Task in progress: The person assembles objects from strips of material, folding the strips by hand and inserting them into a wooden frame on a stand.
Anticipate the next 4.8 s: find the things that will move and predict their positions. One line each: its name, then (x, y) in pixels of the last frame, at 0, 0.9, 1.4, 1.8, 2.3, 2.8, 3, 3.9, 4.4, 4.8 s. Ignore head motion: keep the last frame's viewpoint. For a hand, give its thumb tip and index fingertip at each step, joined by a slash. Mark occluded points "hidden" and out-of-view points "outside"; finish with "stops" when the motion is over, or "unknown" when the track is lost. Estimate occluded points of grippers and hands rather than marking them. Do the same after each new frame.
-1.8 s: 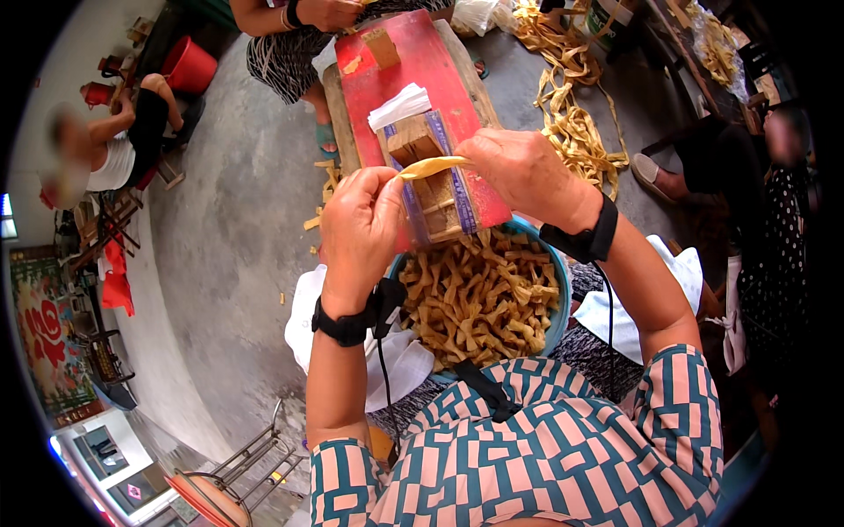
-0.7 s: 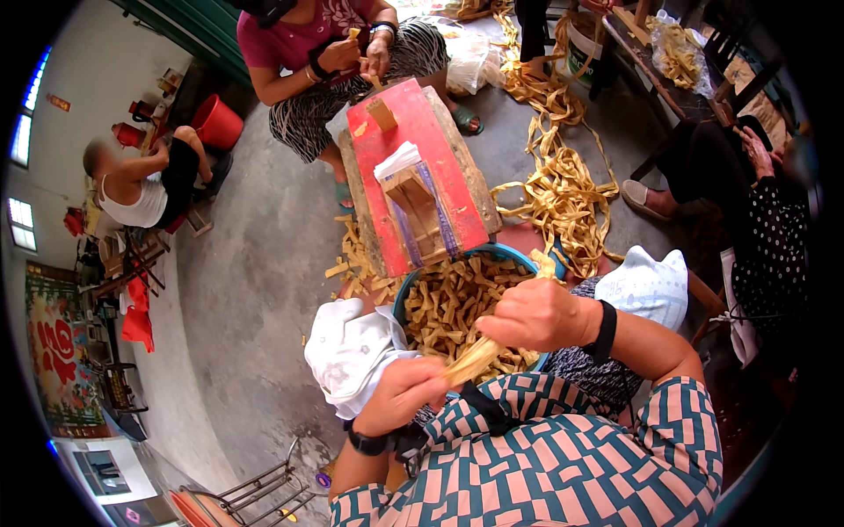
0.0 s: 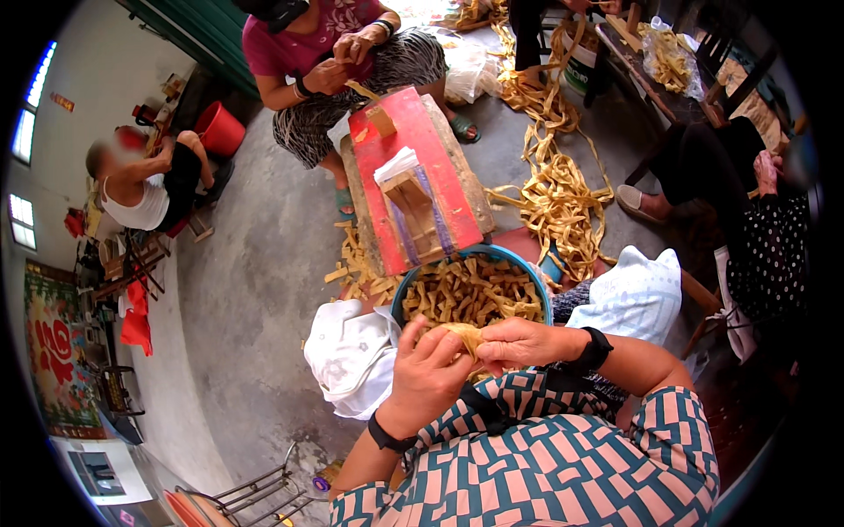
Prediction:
yellow tofu skin strip: (466, 337) (459, 328) (451, 320) (465, 337) (466, 324) (466, 335) (466, 329) (474, 360) (456, 282) (426, 209)
left hand: (473, 363)/(469, 356) (471, 356)/(472, 348) (458, 355)/(462, 349) (443, 344)/(448, 339) (460, 346)/(461, 342) (440, 340)/(441, 352) (434, 339)/(436, 348) (470, 373)/(463, 368) (434, 294)/(432, 288) (394, 223)/(394, 221)
right hand: (477, 351)/(477, 366) (467, 335)/(464, 332) (466, 326)/(463, 325) (475, 341)/(466, 336) (469, 330)/(454, 308) (485, 322)/(476, 309) (493, 325)/(487, 318) (492, 364)/(491, 357) (488, 277)/(488, 272) (456, 201)/(458, 199)

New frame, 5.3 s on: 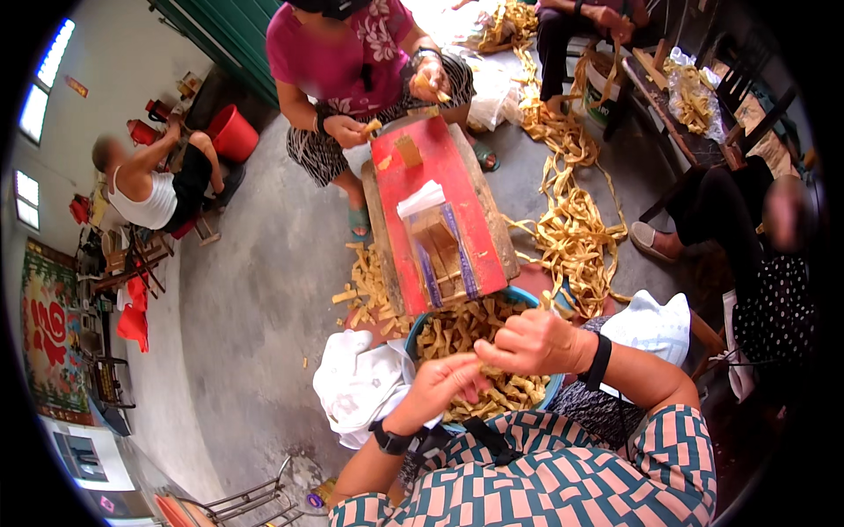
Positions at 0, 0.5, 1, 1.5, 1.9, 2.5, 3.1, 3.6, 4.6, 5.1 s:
yellow tofu skin strip: (483, 362) (470, 395) (477, 379) (498, 361) (503, 375) (493, 376) (491, 381) (497, 373) (500, 373) (494, 388)
left hand: (472, 364)/(486, 361) (412, 425)/(433, 435) (481, 403)/(482, 399) (497, 391)/(501, 386) (480, 385)/(488, 375) (499, 398)/(493, 396) (450, 381)/(447, 389) (459, 358)/(480, 353) (490, 396)/(493, 377) (472, 399)/(472, 389)
right hand: (499, 353)/(485, 343) (516, 368)/(511, 362) (493, 391)/(491, 398) (504, 369)/(497, 373) (508, 380)/(501, 378) (500, 381)/(481, 351) (520, 363)/(505, 347) (516, 382)/(508, 364) (516, 386)/(514, 381) (522, 382)/(521, 379)

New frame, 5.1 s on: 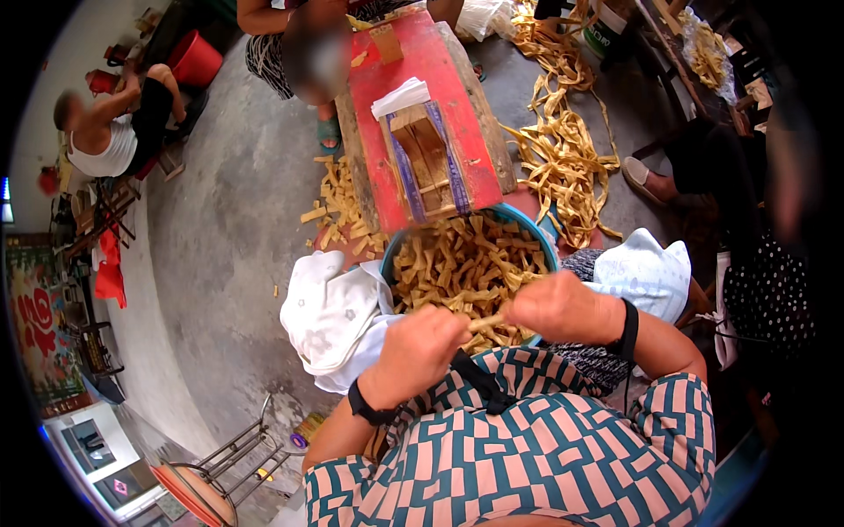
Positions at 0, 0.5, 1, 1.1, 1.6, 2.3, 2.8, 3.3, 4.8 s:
yellow tofu skin strip: (485, 323) (433, 156) (461, 256) (458, 276) (435, 311) (488, 300) (484, 297) (470, 310) (444, 152)
left hand: (460, 335)/(460, 323) (404, 170)/(404, 172) (421, 255)/(433, 240) (447, 278)/(458, 279) (387, 378)/(415, 376) (471, 318)/(476, 314) (483, 324)/(481, 313) (442, 313)/(443, 318) (389, 177)/(388, 173)
right hand: (516, 316)/(515, 313) (472, 151)/(474, 150) (494, 241)/(474, 229) (482, 268)/(458, 254) (487, 313)/(479, 306) (501, 304)/(492, 312) (488, 298)/(475, 281) (504, 307)/(487, 278) (484, 154)/(487, 152)

